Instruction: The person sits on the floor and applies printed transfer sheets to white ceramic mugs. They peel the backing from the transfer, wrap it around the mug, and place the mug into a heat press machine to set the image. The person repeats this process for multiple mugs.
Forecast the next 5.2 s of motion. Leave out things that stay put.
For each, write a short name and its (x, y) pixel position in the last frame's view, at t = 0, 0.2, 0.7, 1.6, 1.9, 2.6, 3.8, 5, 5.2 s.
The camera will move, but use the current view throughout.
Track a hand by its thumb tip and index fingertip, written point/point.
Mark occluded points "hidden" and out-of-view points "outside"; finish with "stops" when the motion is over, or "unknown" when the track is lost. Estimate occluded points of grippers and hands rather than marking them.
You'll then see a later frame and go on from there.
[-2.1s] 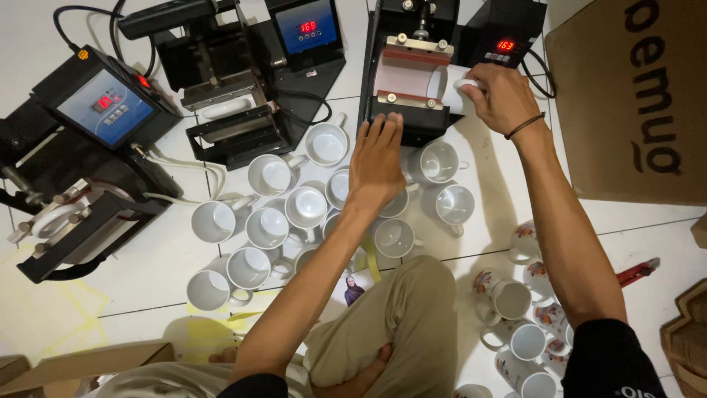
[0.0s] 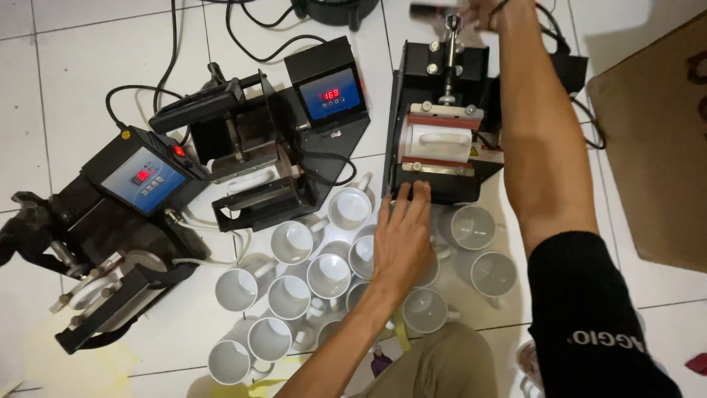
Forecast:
heat press lever with red grip: hidden hidden hidden (472, 77) (457, 86) (457, 86) (457, 86) hidden hidden
left hand: (418, 239)/(425, 191) (420, 238)/(424, 190) (418, 245)/(421, 189) (426, 245)/(421, 190) (425, 244)/(416, 195) (420, 248)/(423, 196) (357, 369)/(357, 332) outside outside

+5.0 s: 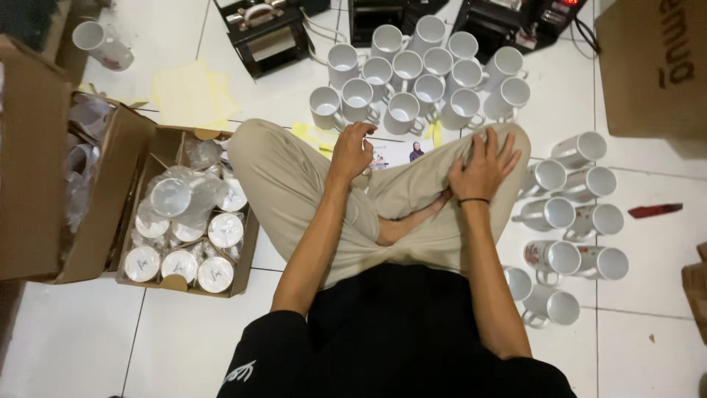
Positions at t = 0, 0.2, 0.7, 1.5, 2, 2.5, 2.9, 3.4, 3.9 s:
white mug with portrait print: (552, 306) (552, 306) (552, 306) (552, 306) (552, 306) (552, 306) (568, 313) (528, 153) (451, 92)
printed transfer sheet: (540, 304) (540, 304) (540, 304) (540, 304) (540, 304) (540, 304) (553, 312) (515, 161) (447, 104)
left hand: (369, 148)/(380, 133) (374, 151)/(386, 134) (401, 155)/(416, 139) (396, 144)/(408, 139) (398, 142)/(411, 135) (473, 156)/(481, 152) (516, 180)/(532, 182) (511, 149)/(501, 136) (435, 104)/(418, 77)
right hand: (461, 168)/(475, 143) (426, 176)/(436, 153) (404, 185)/(405, 175) (413, 175)/(413, 169) (424, 177)/(425, 168) (533, 331)/(549, 337) (563, 340)/(559, 337) (533, 180)/(522, 184) (464, 113)/(458, 120)

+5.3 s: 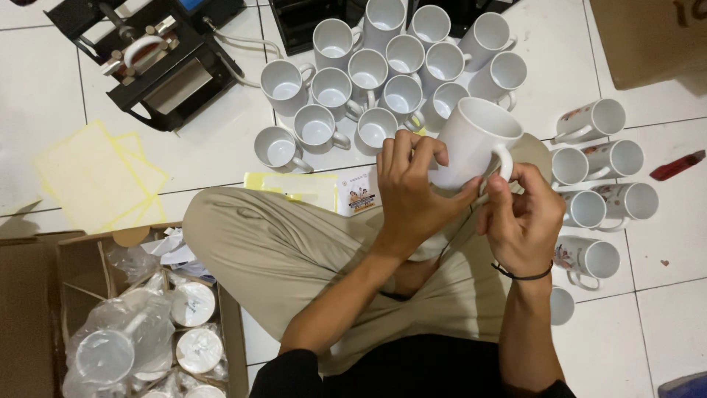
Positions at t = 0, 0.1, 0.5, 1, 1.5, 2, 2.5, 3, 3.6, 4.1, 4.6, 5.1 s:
printed transfer sheet: (467, 150) (463, 150) (465, 149) (469, 148) (469, 148) (469, 148) (468, 150) (468, 148) (459, 145) (470, 144) (474, 143) (446, 118)
left hand: (485, 183)/(440, 173) (481, 180)/(438, 174) (478, 181)/(437, 183) (476, 180)/(439, 185) (473, 176)/(434, 182) (468, 178)/(432, 185) (474, 179)/(435, 178) (472, 181)/(436, 191) (470, 180)/(440, 206) (475, 169)/(451, 181) (474, 169)/(469, 173) (420, 147)/(412, 156)
right hand: (503, 183)/(492, 190) (501, 182)/(489, 190) (501, 180)/(490, 187) (504, 180)/(493, 184) (503, 180)/(493, 186) (502, 182)/(493, 186) (500, 181)/(492, 190) (503, 179)/(494, 186) (501, 180)/(493, 186) (504, 175)/(504, 191) (508, 175)/(508, 191) (514, 175)/(514, 191)

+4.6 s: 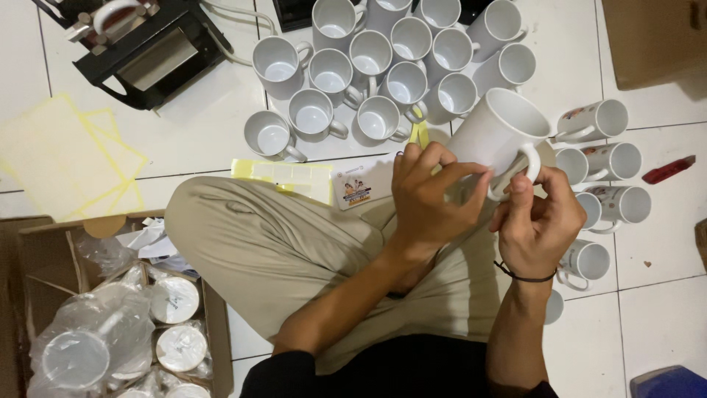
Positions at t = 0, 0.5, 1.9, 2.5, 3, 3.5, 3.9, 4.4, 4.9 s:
white mug with portrait print: (500, 133) (499, 138) (471, 203) (489, 190) (491, 188) (492, 189) (493, 186) (494, 187) (511, 180)
printed transfer sheet: (488, 143) (460, 113) (440, 150) (452, 141) (451, 141) (449, 149) (458, 147) (441, 173) (456, 167)
left hand: (490, 172)/(484, 176) (434, 146)/(424, 155) (424, 157)/(411, 102) (422, 149)/(421, 147) (424, 156)/(428, 155) (429, 159)/(428, 163) (405, 126)/(402, 125) (434, 148)/(430, 150) (424, 134)/(426, 134)
right hand: (524, 180)/(520, 195) (529, 179)/(526, 196) (535, 240)/(528, 230) (550, 233)/(546, 223) (553, 228)/(548, 221) (553, 230)/(548, 223) (553, 225)/(547, 224) (553, 228)/(549, 225) (573, 221)/(565, 217)

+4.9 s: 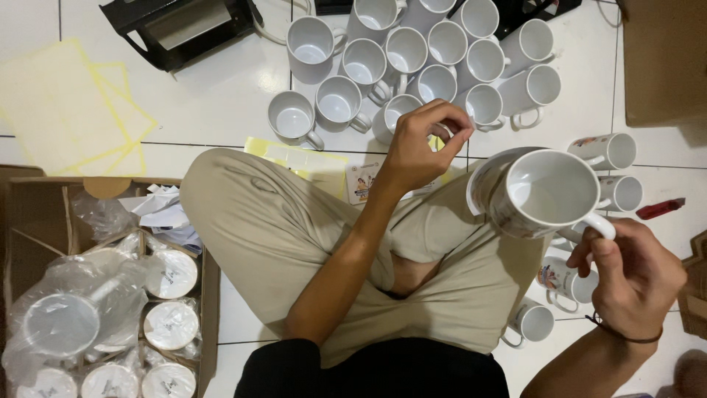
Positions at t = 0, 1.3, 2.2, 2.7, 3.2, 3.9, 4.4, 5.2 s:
white mug with portrait print: (544, 195) (546, 186) (500, 228) (506, 228) outside (702, 263) outside (643, 330)
printed transfer sheet: (488, 175) (496, 167) (517, 152) (499, 120) (485, 130) (499, 139) (497, 144) (683, 286)
left hand: (469, 137)/(472, 137) (478, 161)/(484, 149) (469, 121)/(475, 119) (452, 117)/(451, 113) (445, 107)/(440, 95) (459, 118)/(454, 104) (457, 119)/(453, 106) (642, 257)/(651, 246)
right hand: (604, 242)/(593, 238) (598, 228)/(595, 224) (532, 262)/(534, 253) (534, 256)/(550, 249) (704, 223)/outside (661, 196)/(628, 213) (686, 209)/(651, 220) (637, 365)/(624, 361)

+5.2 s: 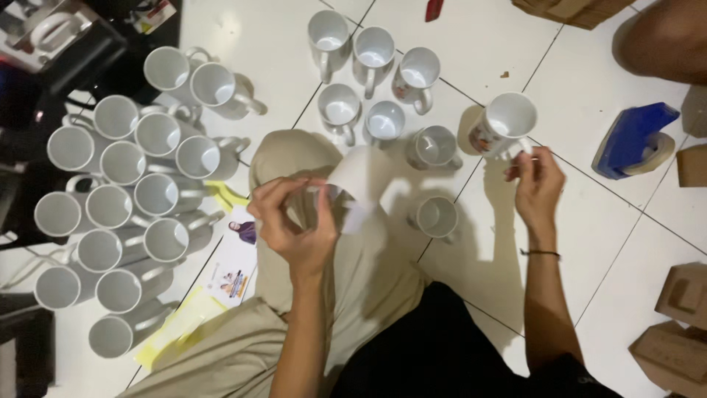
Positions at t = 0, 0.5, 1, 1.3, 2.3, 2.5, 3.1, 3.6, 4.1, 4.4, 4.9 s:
white mug with portrait print: (503, 125) (472, 110) (442, 110) hidden hidden hidden hidden hidden hidden hidden hidden
printed transfer sheet: (358, 182) (351, 170) (310, 187) (219, 279) outside outside outside stops
left hand: (322, 188)/(301, 191) (323, 170)/(308, 169) (271, 195)/(257, 196) (165, 327)/(151, 326) outside outside outside outside outside outside outside
right hand: (528, 158)/(520, 164) (491, 141)/(483, 143) (473, 130)/(477, 118) (250, 298)/(204, 244) outside outside outside/(166, 396) (177, 392)/(174, 385) (192, 380)/(184, 382) stops

